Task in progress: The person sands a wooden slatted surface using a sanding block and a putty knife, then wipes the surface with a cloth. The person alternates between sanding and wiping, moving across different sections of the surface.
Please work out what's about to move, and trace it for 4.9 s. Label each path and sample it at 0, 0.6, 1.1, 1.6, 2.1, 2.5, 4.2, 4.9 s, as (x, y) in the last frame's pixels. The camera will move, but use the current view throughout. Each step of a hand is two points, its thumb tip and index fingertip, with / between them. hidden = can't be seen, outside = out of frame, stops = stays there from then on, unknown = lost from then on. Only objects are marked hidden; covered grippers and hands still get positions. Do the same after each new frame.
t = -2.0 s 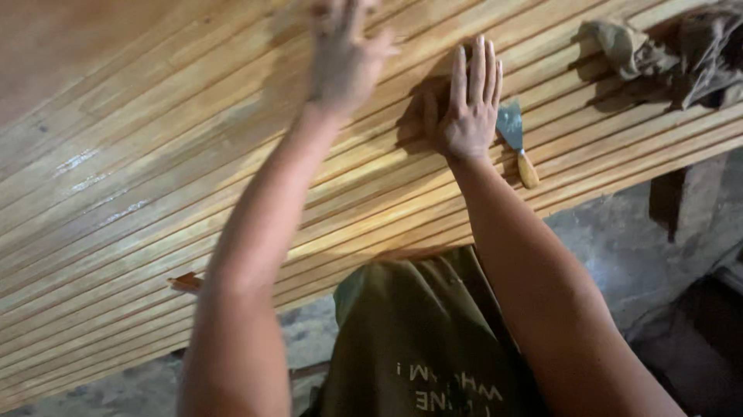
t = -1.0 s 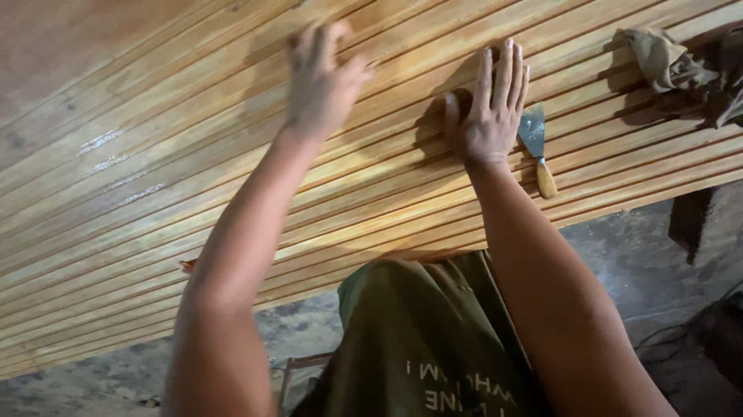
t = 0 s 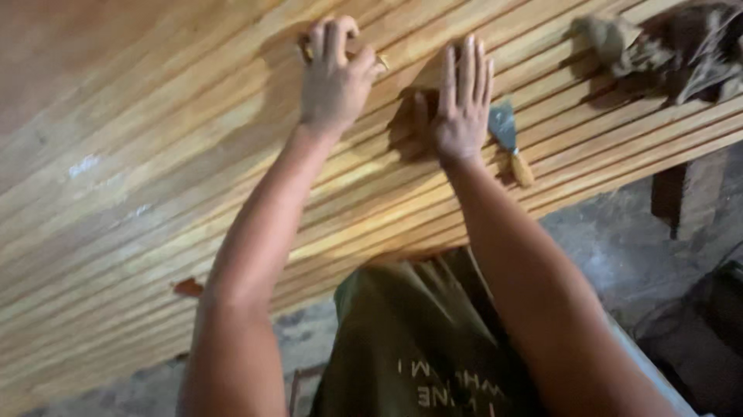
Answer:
small sandpaper block: (346, 51) outside (172, 172) (183, 193) (178, 196) stops
crumpled brown cloth: (666, 52) (666, 52) (681, 44) (314, 34) outside outside hidden (340, 17)
left hand: (378, 67)/(363, 62) (459, 8)/outside (185, 157)/(184, 152) (186, 192)/(177, 186) (183, 196)/(181, 190) (177, 192)/(177, 189) stops
right hand: (418, 91)/(453, 48) (417, 89)/(449, 46) (612, 23)/outside (302, 114)/(294, 65) outside (418, 55)/(407, 19) unknown

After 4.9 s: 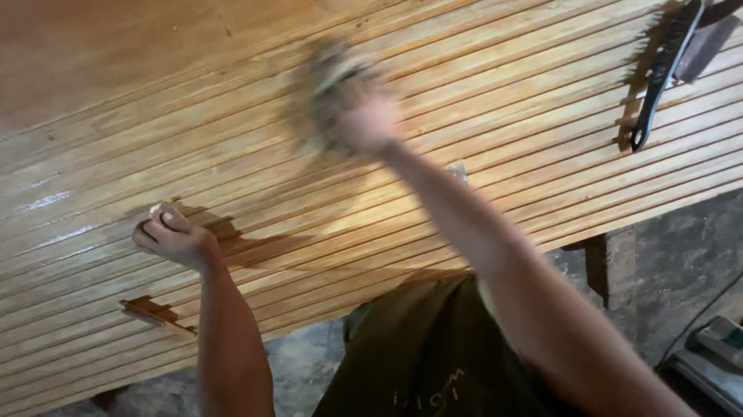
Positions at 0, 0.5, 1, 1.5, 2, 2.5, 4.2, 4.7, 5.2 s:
small sandpaper block: (157, 215) (161, 207) (368, 74) (412, 61) (443, 50) (484, 38) (569, 2) (371, 75) (404, 80)
crumpled brown cloth: (337, 93) (573, 102) (571, 121) (578, 118) stops
left hand: (162, 215)/(158, 210) (171, 197)/(169, 197) (380, 83)/(369, 82) (419, 71)/(409, 73) (438, 62)/(439, 58) (482, 48)/(484, 38) (575, 16)/(583, 2) (393, 82)/(392, 77) (411, 92)/(408, 89)
right hand: (333, 113)/(326, 92) (566, 95)/(579, 87) (535, 133)/(562, 128) (533, 134)/(562, 128) (529, 133)/(558, 127) (528, 137)/(557, 129) (531, 137)/(565, 126) stops

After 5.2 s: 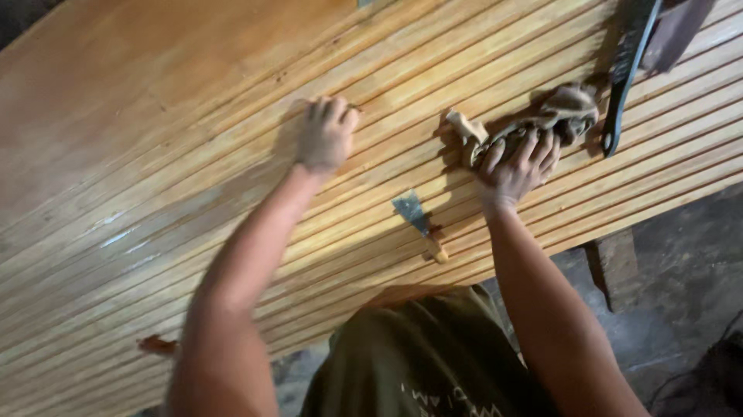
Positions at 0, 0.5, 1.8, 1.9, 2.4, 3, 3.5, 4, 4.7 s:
small sandpaper block: (345, 110) (349, 86) (341, 99) (356, 85) (363, 98) (377, 82) (349, 92) (354, 94) (479, 23)
left hand: (354, 120)/(351, 118) (358, 100)/(358, 96) (360, 101)/(358, 96) (376, 91)/(376, 82) (376, 108)/(373, 102) (380, 91)/(373, 89) (368, 96)/(369, 94) (371, 93)/(377, 86) (481, 36)/(492, 20)

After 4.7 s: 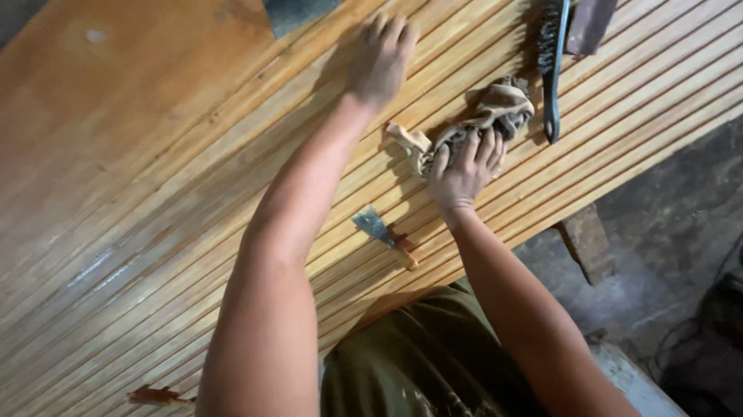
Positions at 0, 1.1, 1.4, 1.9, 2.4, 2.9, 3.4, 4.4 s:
small sandpaper block: (399, 31) (393, 139) (363, 129) (365, 53) (299, 116) (315, 110) (349, 82) (310, 107)
left hand: (405, 43)/(412, 26) (386, 129)/(385, 140) (345, 132)/(346, 145) (236, 235)/(200, 245) (238, 234)/(203, 243) (239, 237)/(201, 246) (236, 240)/(201, 246) (250, 221)/(210, 234)
right hand: (442, 148)/(472, 128) (414, 162)/(414, 135) (380, 112)/(370, 108) (370, 62)/(361, 52) (318, 106)/(313, 110) (335, 105)/(324, 100) (365, 84)/(352, 84) (307, 112)/(296, 113)

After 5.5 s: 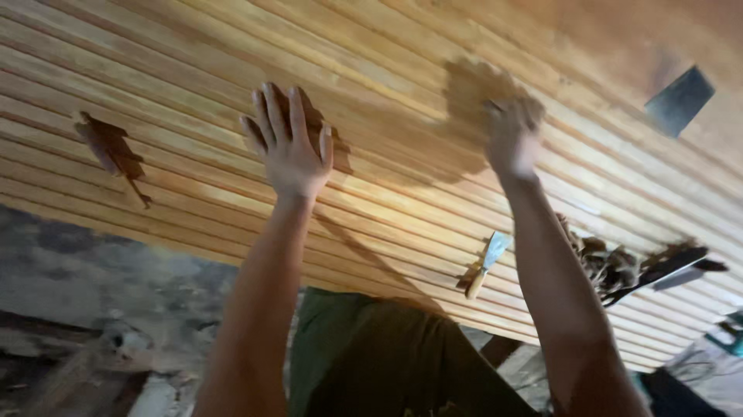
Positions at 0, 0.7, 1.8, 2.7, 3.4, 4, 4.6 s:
small sandpaper block: (497, 108) (371, 19) hidden (407, 46) (447, 57) (429, 47) (434, 46)
right hand: (485, 102)/(483, 92) (386, 33)/(386, 24) (355, 30)/(335, 1) (401, 58)/(398, 49) (425, 52)/(427, 52) (419, 49)/(419, 50) (416, 57)/(415, 54)

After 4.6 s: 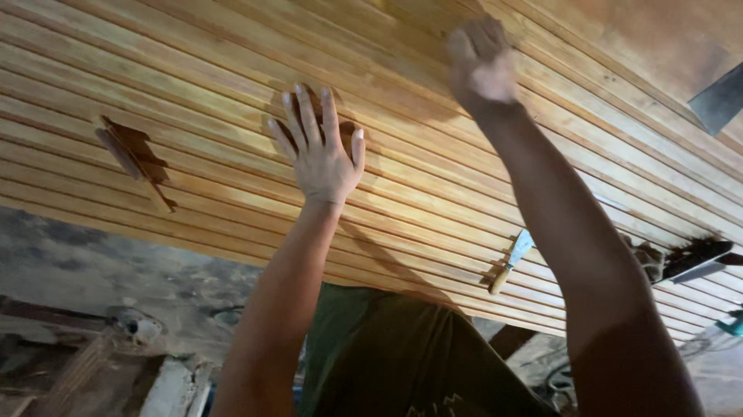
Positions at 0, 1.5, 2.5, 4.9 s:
small sandpaper block: (467, 37) (515, 63) (481, 51) hidden
left hand: (361, 131)/(325, 91) (347, 127)/(314, 90) (348, 127)/(314, 91) (366, 117)/(331, 76)
right hand: (446, 48)/(446, 45) (509, 67)/(519, 30) (478, 71)/(478, 64) unknown

